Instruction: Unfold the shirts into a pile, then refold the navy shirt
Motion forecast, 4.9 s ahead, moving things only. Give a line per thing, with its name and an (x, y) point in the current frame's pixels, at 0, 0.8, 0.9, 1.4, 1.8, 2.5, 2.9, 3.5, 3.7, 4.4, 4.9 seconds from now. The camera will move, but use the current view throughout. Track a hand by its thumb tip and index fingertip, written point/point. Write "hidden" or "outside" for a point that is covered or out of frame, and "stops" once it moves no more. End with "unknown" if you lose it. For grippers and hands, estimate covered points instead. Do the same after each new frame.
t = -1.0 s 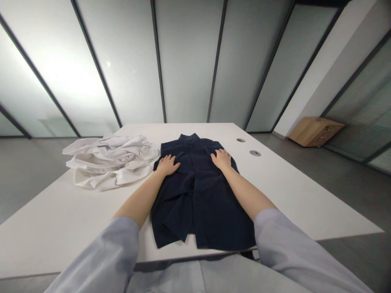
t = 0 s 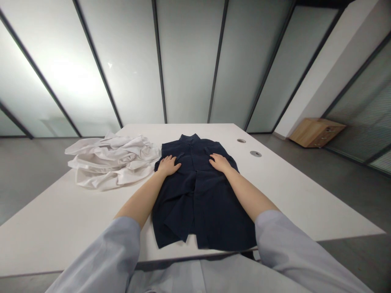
navy shirt: (197, 182) (198, 193) (198, 193) (200, 203) (200, 202) (199, 205) (200, 205) (199, 202) (196, 198) (194, 184) (193, 174)
left hand: (180, 164)/(175, 158) (181, 158)/(179, 153) (182, 160)/(179, 155) (184, 162)/(180, 161) (183, 153)/(180, 148) (176, 157)/(176, 153) (184, 159)/(179, 153) (193, 162)/(186, 156) (190, 158)/(184, 152) (190, 158)/(183, 153) (188, 161)/(179, 155)
right hand: (209, 160)/(209, 156) (208, 156)/(207, 152) (207, 158)/(207, 153) (209, 161)/(210, 160) (204, 150)/(206, 150) (212, 152)/(209, 151) (199, 158)/(203, 153) (199, 156)/(202, 152) (195, 159)/(201, 156) (195, 160)/(201, 155) (198, 156)/(203, 151)

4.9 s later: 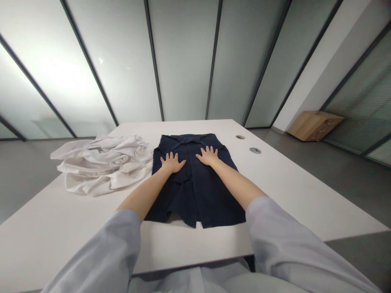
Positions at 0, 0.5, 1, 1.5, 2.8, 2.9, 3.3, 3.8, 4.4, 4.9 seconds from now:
navy shirt: (192, 173) (193, 166) (193, 165) (192, 159) (191, 153) (191, 153) stops
left hand: (186, 160)/(177, 154) (186, 162)/(177, 156) (183, 160)/(177, 155) (183, 160)/(177, 155) (185, 164)/(180, 162) (185, 165)/(181, 161) (183, 159)/(181, 154) (191, 171)/(193, 170) (192, 170)/(194, 171) (193, 172)/(193, 164)
right hand: (196, 155)/(201, 149) (195, 154)/(200, 149) (196, 160)/(202, 154) (196, 155)/(200, 150) (198, 163)/(199, 159) (198, 163)/(199, 158) (200, 156)/(200, 155) (200, 169)/(195, 166) (198, 160)/(196, 165) (199, 168)/(195, 167)

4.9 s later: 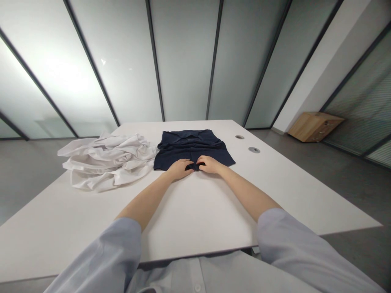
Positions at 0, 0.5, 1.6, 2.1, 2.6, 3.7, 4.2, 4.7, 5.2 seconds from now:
navy shirt: (192, 149) (192, 148) (190, 148) (190, 150) (194, 163) (193, 160) (195, 165) stops
left hand: (193, 170)/(193, 163) (188, 164)/(189, 164) (170, 159)/(173, 160) (170, 150)/(172, 150) (169, 160)/(166, 162) (182, 167)/(178, 161) (163, 157)/(154, 151) (161, 151)/(156, 145) (160, 155)/(161, 155)
right hand: (199, 167)/(195, 166) (194, 168)/(191, 163) (213, 158)/(209, 158) (214, 149)/(210, 147) (219, 163)/(214, 165) (205, 166)/(207, 159) (223, 150)/(227, 150) (226, 146)/(224, 144) (223, 150)/(225, 149)

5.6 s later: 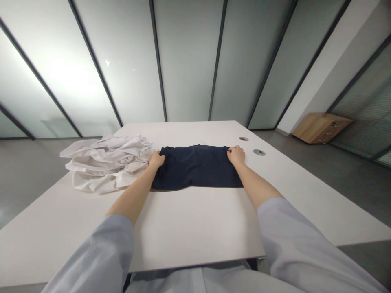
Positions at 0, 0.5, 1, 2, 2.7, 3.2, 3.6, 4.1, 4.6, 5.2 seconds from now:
navy shirt: (196, 167) (198, 159) (199, 165) (196, 152) (197, 152) (196, 152) (199, 157) (199, 167) (200, 169) (201, 170)
left hand: (163, 156)/(164, 156) (163, 139)/(160, 135) (163, 158)/(161, 148) (184, 159)/(182, 156) (161, 160)/(162, 156) (173, 165)/(173, 157) (186, 166)/(180, 168) (188, 168)/(184, 159) (188, 174)/(184, 164) (188, 165)/(185, 158)
right hand: (228, 151)/(228, 151) (237, 140)/(236, 140) (233, 158)/(230, 159) (200, 158)/(203, 153) (234, 162)/(231, 159) (224, 162)/(223, 156) (220, 160)/(223, 164) (208, 160)/(208, 154) (210, 153)/(213, 149) (196, 175)/(196, 166)

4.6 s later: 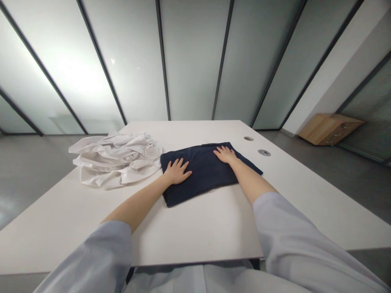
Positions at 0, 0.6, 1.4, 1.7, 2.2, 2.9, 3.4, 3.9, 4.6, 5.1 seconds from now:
navy shirt: (204, 168) (205, 169) (198, 165) (198, 165) (198, 165) (199, 168) (200, 169) (201, 170) (198, 147) (197, 152)
left hand: (192, 172)/(188, 163) (193, 164)/(189, 156) (184, 158)/(175, 158) (178, 157)/(171, 156) (182, 154)/(172, 145) (176, 154)/(177, 150) (182, 163)/(182, 158) (180, 165)/(179, 161) (178, 136)/(177, 132) (182, 165)/(188, 155)
right hand: (214, 152)/(217, 148) (200, 174)/(200, 165) (216, 154)/(219, 152) (217, 157)/(220, 158) unknown

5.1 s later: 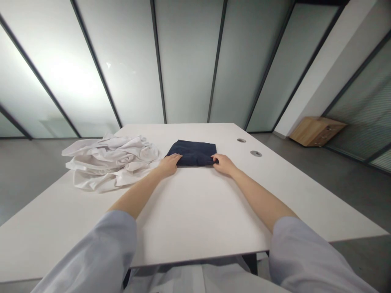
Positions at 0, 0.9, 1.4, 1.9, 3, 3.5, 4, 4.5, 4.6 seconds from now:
navy shirt: (192, 154) (193, 154) (193, 158) (193, 157) (193, 161) (192, 162) (192, 162) (191, 159) (194, 157)
left hand: (177, 167)/(183, 157) (170, 167)/(174, 159) (174, 168)/(177, 161) (171, 157)/(172, 154) (171, 155)/(167, 148) (188, 167)/(181, 155) (173, 161)/(172, 150) (173, 162)/(170, 152) (173, 163)/(170, 153)
right hand: (215, 164)/(212, 161) (215, 166)/(210, 162) (217, 168)/(210, 163) (217, 156)/(212, 156) (215, 156)/(218, 149) (197, 164)/(198, 157) (197, 167)/(200, 160) (196, 171)/(196, 160) (199, 168)/(199, 158)

